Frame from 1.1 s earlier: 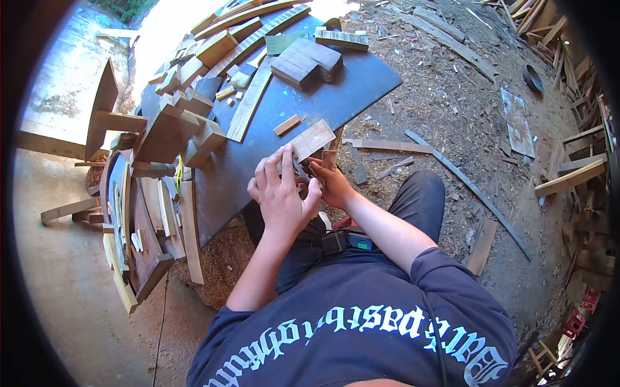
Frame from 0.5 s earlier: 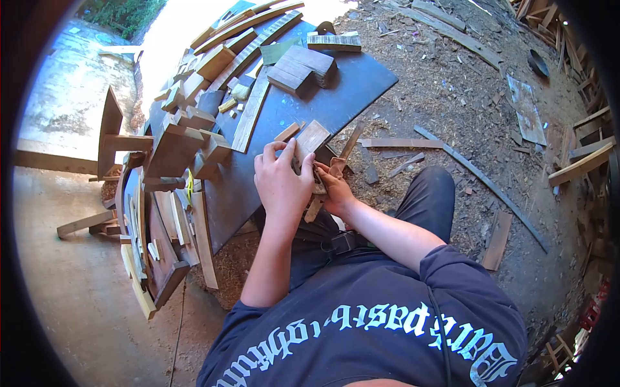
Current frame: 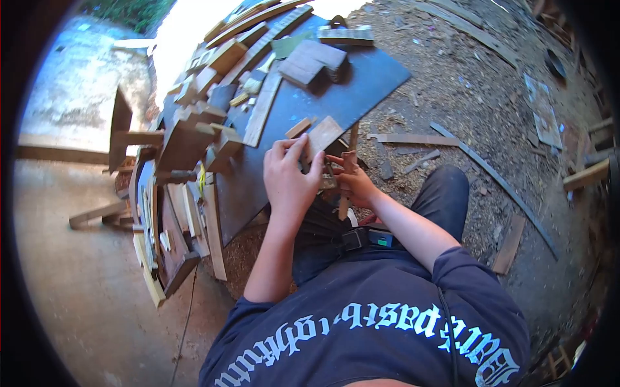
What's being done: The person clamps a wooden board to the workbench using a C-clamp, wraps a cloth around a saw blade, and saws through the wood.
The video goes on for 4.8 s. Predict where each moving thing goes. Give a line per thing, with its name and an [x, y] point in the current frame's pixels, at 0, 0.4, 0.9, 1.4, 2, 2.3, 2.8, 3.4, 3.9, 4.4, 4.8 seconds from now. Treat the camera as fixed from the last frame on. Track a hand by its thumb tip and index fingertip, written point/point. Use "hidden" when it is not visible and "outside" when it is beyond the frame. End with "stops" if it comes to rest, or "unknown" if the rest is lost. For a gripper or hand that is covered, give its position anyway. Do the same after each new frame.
dark saw blade with cloth-wrapped grip: [353, 143] [345, 150] [346, 150] [362, 143] [364, 140] [365, 140] [328, 143] [328, 145] [332, 148] [315, 135] [322, 137]
black metal C-clamp: [327, 180] [320, 177] [322, 176] [323, 177] [315, 174] [310, 173] stops
left hand: [317, 155]/[303, 138] [318, 174]/[297, 146] [316, 175]/[294, 150] [315, 180]/[293, 151] [312, 180]/[291, 148] [316, 180]/[293, 148] [291, 123]/[291, 120] [275, 114]/[278, 103] [280, 110]/[282, 100] [265, 106]/[274, 103] [263, 111]/[271, 110]
right hand: [334, 177]/[327, 157] [330, 183]/[328, 163] [333, 185]/[333, 165] [345, 165]/[336, 160] [336, 150]/[313, 151] [365, 163]/[366, 163] [353, 192]/[356, 177] [352, 192]/[356, 183] [354, 198]/[358, 186] [343, 177]/[345, 168] [349, 183]/[351, 174]

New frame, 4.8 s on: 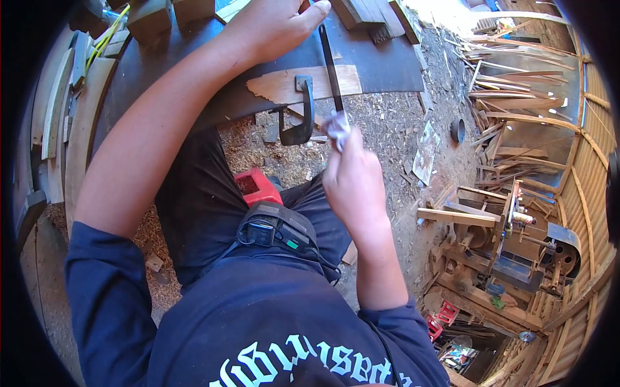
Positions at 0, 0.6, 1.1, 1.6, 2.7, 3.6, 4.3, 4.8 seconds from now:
dark saw blade with cloth-wrapped grip: [333, 81] [335, 84] [338, 82] [341, 100] [340, 106] [338, 98] [337, 88] [336, 88]
left hand: [328, 3]/[318, 8] outside [328, 11]/[328, 6] [333, 48]/[325, 44] [342, 55]/[325, 52] [335, 48]/[318, 45] [321, 74]/[328, 28] [313, 70]/[310, 29]
right hand: [335, 151]/[342, 140] [340, 151]/[350, 157] [341, 146]/[351, 152] [344, 171]/[355, 175] [341, 168]/[349, 170] [338, 157]/[348, 159] [349, 156]/[352, 104] [351, 159]/[354, 112]

